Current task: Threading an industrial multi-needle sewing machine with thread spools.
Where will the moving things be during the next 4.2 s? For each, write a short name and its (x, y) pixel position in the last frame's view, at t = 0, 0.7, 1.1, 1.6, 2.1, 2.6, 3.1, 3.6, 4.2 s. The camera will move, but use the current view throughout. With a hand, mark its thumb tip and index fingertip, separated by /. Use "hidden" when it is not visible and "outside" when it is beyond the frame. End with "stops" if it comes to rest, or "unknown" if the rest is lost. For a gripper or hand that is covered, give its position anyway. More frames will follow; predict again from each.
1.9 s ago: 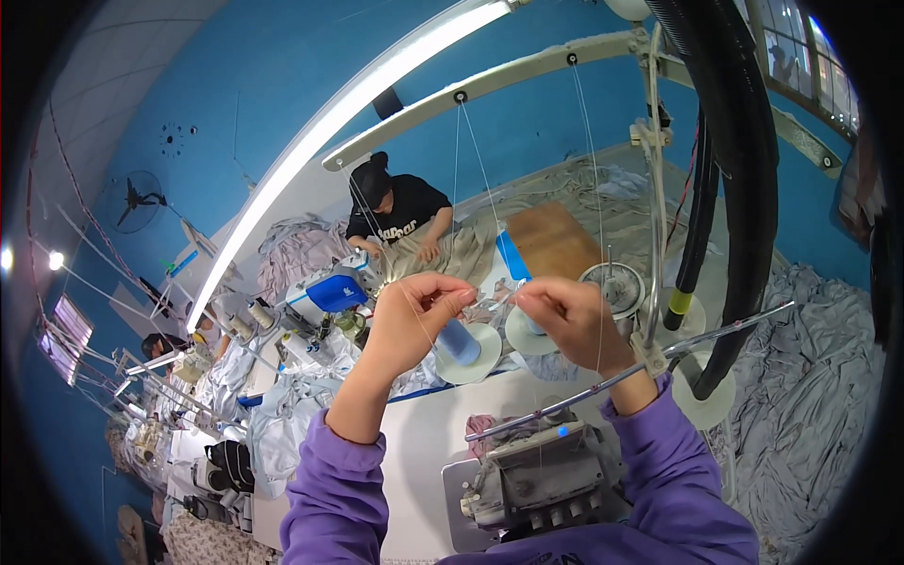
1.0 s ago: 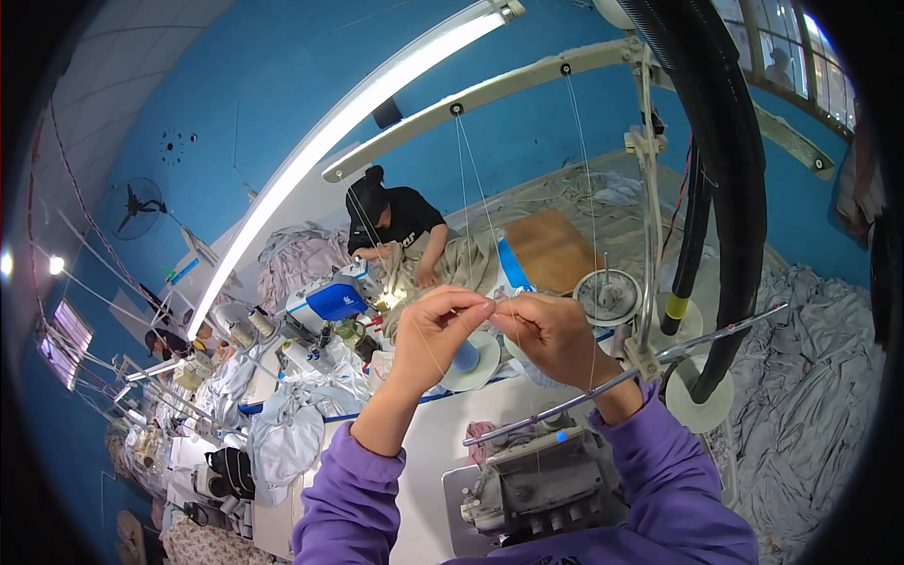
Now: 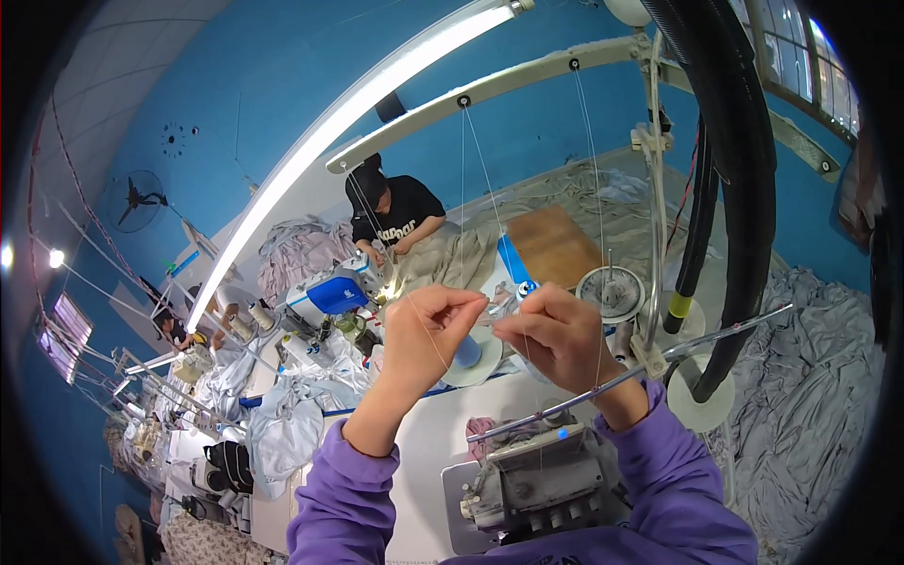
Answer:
thin pale thread strand: (490, 312) (496, 304) (493, 306) (492, 307) (495, 310) (514, 298) (527, 307) hidden hidden
left hand: (478, 304)/(475, 304) (483, 312)/(486, 311) (479, 312)/(480, 312) (485, 312)/(487, 313) (484, 320)/(494, 313) (477, 315)/(488, 309) (474, 312)/(485, 307) (432, 316)/(445, 279) (480, 519)/(481, 495)
right hand: (505, 331)/(505, 323) (507, 304)/(511, 296) (506, 310)/(510, 300) (506, 313)/(511, 303) (497, 316)/(513, 315) (541, 285)/(551, 297) (570, 304)/(575, 320) (655, 474)/(663, 459) (615, 539)/(633, 519)

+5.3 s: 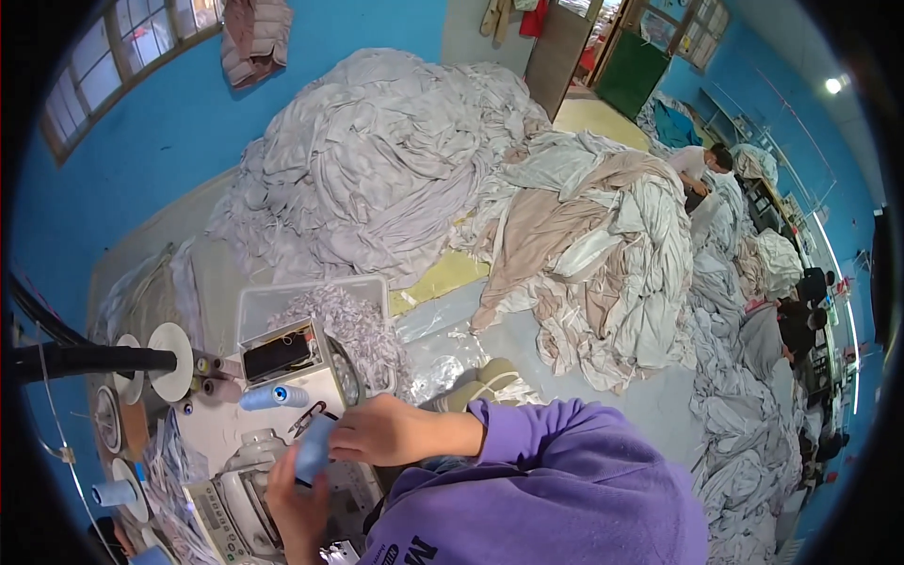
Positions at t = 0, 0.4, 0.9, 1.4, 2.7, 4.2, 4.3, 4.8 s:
light blue thread cone: (314, 446) (302, 472) (236, 499) (103, 420) hidden hidden hidden hidden
left hand: (315, 476)/(289, 448) (312, 499)/(295, 475) (255, 525)/(248, 493) outside (78, 438)/(69, 431) unknown
right hand: (339, 455)/(340, 443) (323, 438)/(319, 432) (222, 416)/(231, 429) (131, 428)/(125, 407) (64, 399)/(62, 400) (65, 431)/(66, 434) (69, 441)/(70, 444) (74, 466)/(78, 469)

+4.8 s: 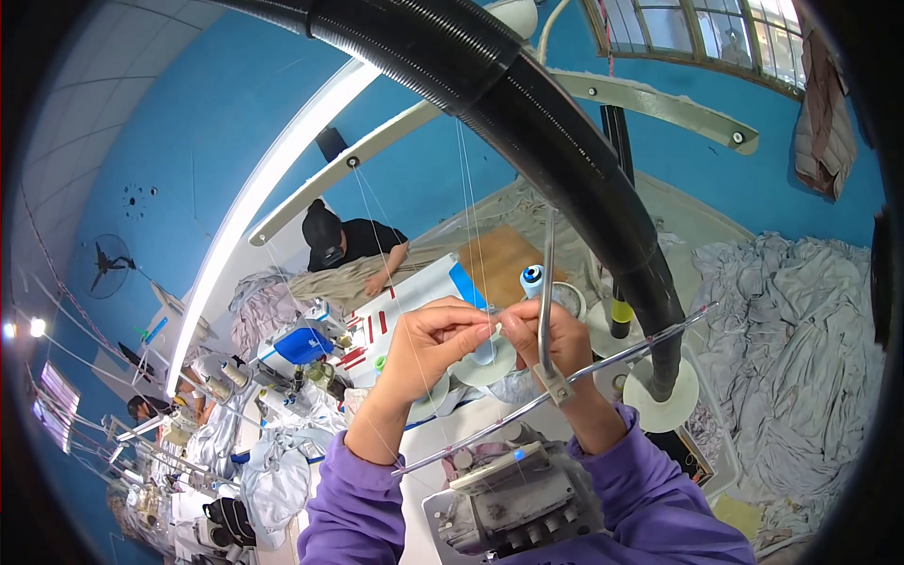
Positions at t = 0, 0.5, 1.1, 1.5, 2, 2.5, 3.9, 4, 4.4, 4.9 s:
thin pale thread strand: (494, 319) (491, 319) (490, 325) (485, 327) (487, 319) (486, 320) (490, 325) (491, 326) (493, 323) (513, 320)
left hand: (488, 332)/(490, 324) (484, 328)/(488, 319) (468, 315)/(478, 322) (472, 323)/(479, 326) (478, 329)/(476, 323) (476, 329)/(479, 325) (482, 331)/(484, 326) (482, 332)/(487, 327) (487, 332)/(495, 322) (479, 335)/(487, 327)
right hand: (508, 322)/(504, 323) (495, 333)/(499, 331) (501, 339)/(502, 334) (497, 348)/(499, 339) (493, 330)/(502, 324) (497, 325)/(505, 322) (496, 331)/(507, 325) (496, 332)/(509, 325) (500, 333)/(511, 327) (554, 304)/(559, 315)

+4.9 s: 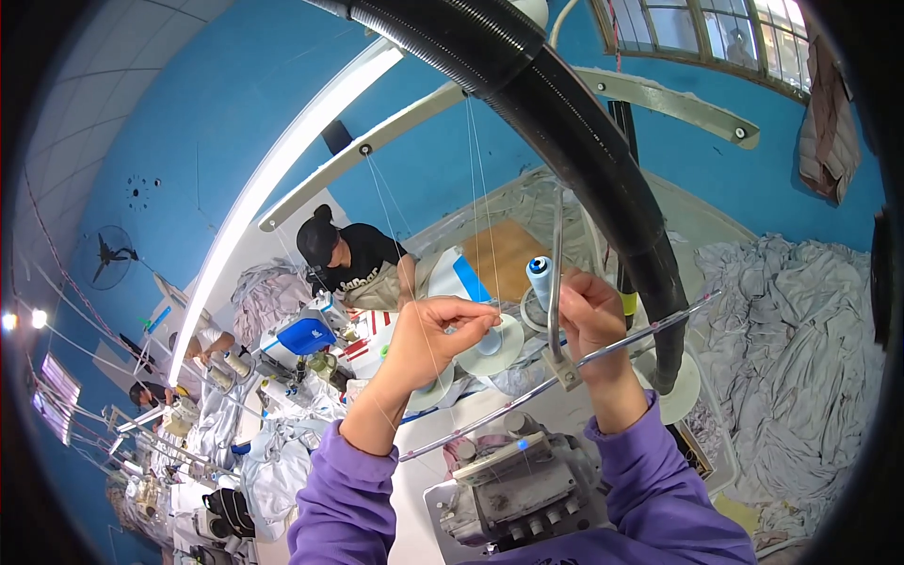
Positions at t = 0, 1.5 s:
left hand: (485, 323)/(492, 315) (402, 490)/(399, 470)
right hand: (560, 293)/(564, 304) outside/(540, 560)

